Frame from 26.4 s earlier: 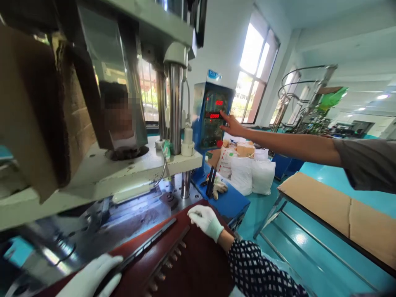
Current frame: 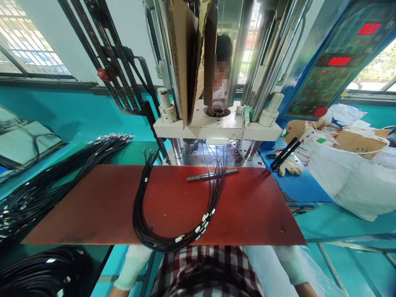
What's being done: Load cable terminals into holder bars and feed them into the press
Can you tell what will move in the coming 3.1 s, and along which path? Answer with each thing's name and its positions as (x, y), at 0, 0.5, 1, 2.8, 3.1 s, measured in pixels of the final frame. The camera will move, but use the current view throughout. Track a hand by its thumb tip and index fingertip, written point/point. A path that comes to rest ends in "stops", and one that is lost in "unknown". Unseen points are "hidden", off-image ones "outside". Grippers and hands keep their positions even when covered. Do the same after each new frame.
bundle of black cables: (166, 244) (166, 244) (166, 244) (262, 296) outside
left hand: (154, 238)/(159, 219) (154, 230)/(153, 215) (152, 265)/(151, 257) (215, 281)/(203, 268) (215, 208)/(217, 190)

